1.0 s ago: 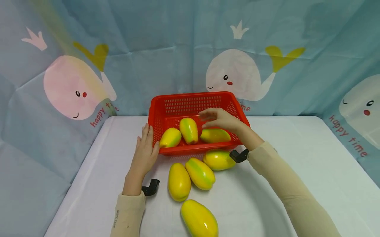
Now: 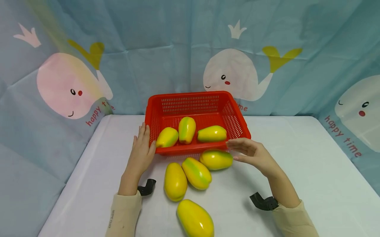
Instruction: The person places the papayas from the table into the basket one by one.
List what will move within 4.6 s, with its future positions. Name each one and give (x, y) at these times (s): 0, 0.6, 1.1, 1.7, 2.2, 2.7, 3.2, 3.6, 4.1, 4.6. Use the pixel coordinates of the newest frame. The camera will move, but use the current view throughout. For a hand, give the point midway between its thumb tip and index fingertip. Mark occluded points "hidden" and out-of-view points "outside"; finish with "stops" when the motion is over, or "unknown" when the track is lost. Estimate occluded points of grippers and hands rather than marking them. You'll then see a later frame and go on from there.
right hand: (228, 150) (234, 156) (230, 156) (222, 158) (219, 158) stops

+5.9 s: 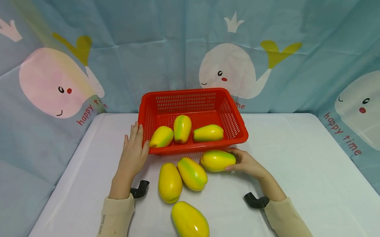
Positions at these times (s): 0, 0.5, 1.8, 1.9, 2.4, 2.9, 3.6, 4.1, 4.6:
yellow-green papaya: (218, 161) (218, 161) (232, 161) (232, 159) (218, 128) (209, 127) (204, 126) (202, 131) (202, 132)
right hand: (220, 160) (219, 160) (235, 160) (236, 158) (222, 129) (211, 127) (205, 127) (203, 131) (201, 131)

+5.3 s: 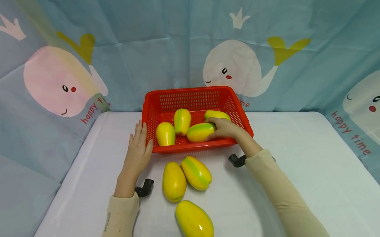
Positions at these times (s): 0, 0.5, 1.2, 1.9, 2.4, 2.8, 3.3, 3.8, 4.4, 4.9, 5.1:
right hand: (201, 131) (200, 131) (201, 129) (207, 129) (214, 151) (214, 192) (198, 224) (195, 229) (193, 224) stops

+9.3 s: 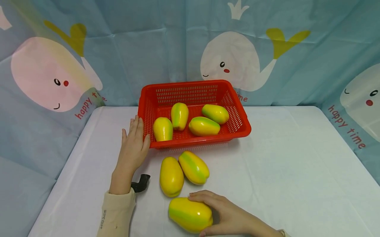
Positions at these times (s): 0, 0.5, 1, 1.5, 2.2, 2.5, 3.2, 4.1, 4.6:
yellow-green papaya: (191, 215) (193, 203) (194, 179) (189, 163) (186, 130) (185, 125) (185, 129) stops
right hand: (190, 218) (195, 205) (196, 181) (191, 164) (186, 127) (184, 121) (181, 126) stops

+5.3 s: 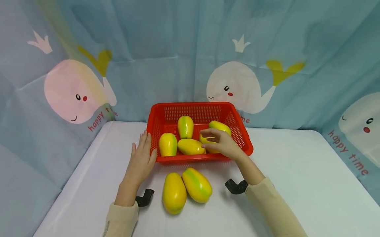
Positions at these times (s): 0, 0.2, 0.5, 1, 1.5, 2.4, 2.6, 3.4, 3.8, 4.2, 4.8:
right hand: (198, 140) (200, 143) (206, 151) (212, 169) (209, 178) (204, 191) (203, 191) (194, 192) (194, 186) stops

